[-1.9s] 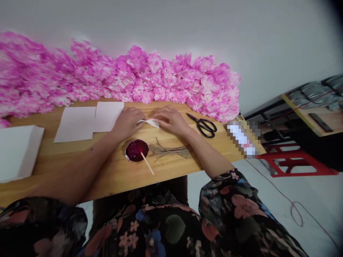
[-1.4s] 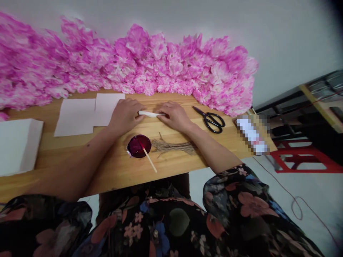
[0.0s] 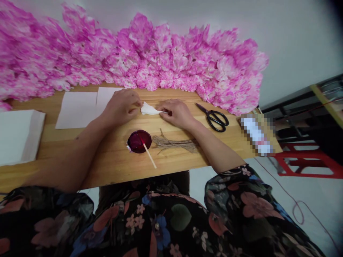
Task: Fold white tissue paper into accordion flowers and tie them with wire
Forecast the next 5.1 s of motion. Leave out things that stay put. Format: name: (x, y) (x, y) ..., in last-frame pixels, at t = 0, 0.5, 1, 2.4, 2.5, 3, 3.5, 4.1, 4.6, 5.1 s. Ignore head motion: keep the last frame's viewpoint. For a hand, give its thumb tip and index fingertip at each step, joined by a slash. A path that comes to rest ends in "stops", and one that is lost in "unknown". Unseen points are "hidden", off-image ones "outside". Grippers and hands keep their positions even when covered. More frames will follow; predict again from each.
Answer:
white accordion-folded tissue paper: (151, 109) (151, 111) (152, 113) (152, 107) (152, 107) (152, 108) (151, 107) (150, 103) (145, 93) (146, 95)
single brown twine tie: hidden hidden hidden hidden hidden hidden (184, 126) (179, 105) (145, 102) (145, 101)
left hand: (137, 109)/(141, 107) (150, 114)/(152, 109) (150, 113)/(150, 112) (149, 110)/(149, 108) (149, 110)/(148, 108) (150, 110)/(150, 109) (148, 109)/(148, 108) (148, 106)/(147, 105) (141, 98)/(142, 99) (143, 98)/(144, 99)
right hand: (161, 114)/(156, 112) (160, 115)/(156, 111) (157, 116)/(154, 110) (179, 136)/(180, 138) (178, 142)/(180, 142) (174, 143)/(175, 143) (181, 129)/(183, 127) (177, 96)/(181, 100) (139, 96)/(147, 101) (140, 96)/(146, 98)

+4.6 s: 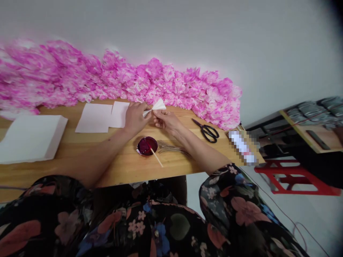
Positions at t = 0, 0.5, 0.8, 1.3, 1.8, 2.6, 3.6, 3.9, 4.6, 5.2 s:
white accordion-folded tissue paper: (153, 108) (154, 110) (158, 108) (157, 110) (158, 112) (156, 120) (157, 119) (157, 119) (153, 116) (153, 119)
left hand: (149, 112)/(149, 112) (151, 112)/(151, 112) (154, 112)/(154, 111) (155, 109)/(154, 111) (154, 109)/(151, 113) (153, 118)/(154, 119) (158, 119)/(155, 120) (159, 120)/(157, 122) (155, 116)/(152, 116) unknown
right hand: (150, 110)/(155, 114) (152, 110)/(154, 111) (156, 111)/(157, 112) (156, 112)/(158, 113) (156, 113)/(159, 114) (155, 120)/(152, 124) (156, 119)/(155, 123) (156, 119)/(155, 123) (159, 115)/(156, 113) (153, 114)/(152, 116)

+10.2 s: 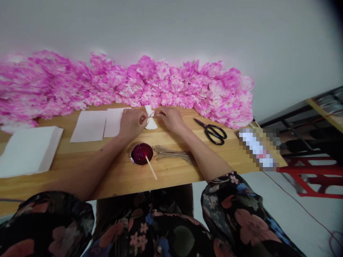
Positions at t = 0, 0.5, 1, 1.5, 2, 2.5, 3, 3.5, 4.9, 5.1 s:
right hand: (158, 114)/(155, 117) (152, 113)/(155, 113) (153, 116)/(155, 111) (152, 114)/(153, 115) (155, 112)/(156, 114) (152, 115)/(154, 109) (151, 115)/(153, 113) (154, 117)/(153, 116) (155, 110)/(156, 114) (151, 115)/(154, 113)

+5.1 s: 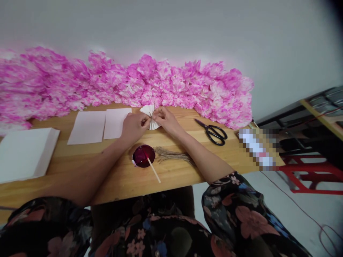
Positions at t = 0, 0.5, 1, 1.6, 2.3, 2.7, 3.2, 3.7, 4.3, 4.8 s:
left hand: (148, 120)/(148, 125) (151, 120)/(150, 123) (149, 119)/(145, 125) (149, 119)/(149, 123) (144, 118)/(146, 117) (143, 118)/(146, 118) (146, 114)/(147, 117) (146, 119)/(145, 125) (149, 124)/(149, 127) (147, 116)/(145, 122)

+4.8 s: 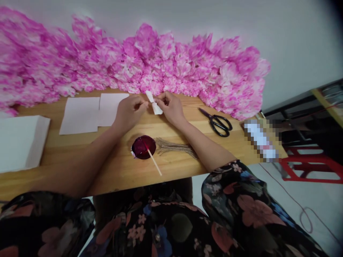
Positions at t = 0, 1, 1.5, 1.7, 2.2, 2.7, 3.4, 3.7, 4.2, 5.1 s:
white accordion-folded tissue paper: (153, 103) (150, 103) (147, 109) stops
left hand: (147, 105)/(145, 111) (147, 97)/(148, 103) (153, 108)/(151, 109) (152, 107)/(150, 107) (150, 105)/(146, 104) (151, 106)/(147, 104) (153, 107)/(149, 106) (150, 106)/(151, 106) (148, 108)/(149, 109) (146, 109)/(148, 109)
right hand: (153, 97)/(157, 103) (155, 97)/(159, 102) (149, 104)/(148, 106) (155, 97)/(148, 96) (149, 105)/(149, 108) (151, 102)/(148, 102) (153, 108)/(149, 102) (152, 107)/(149, 101) (151, 107)/(147, 106) (156, 105)/(152, 103)

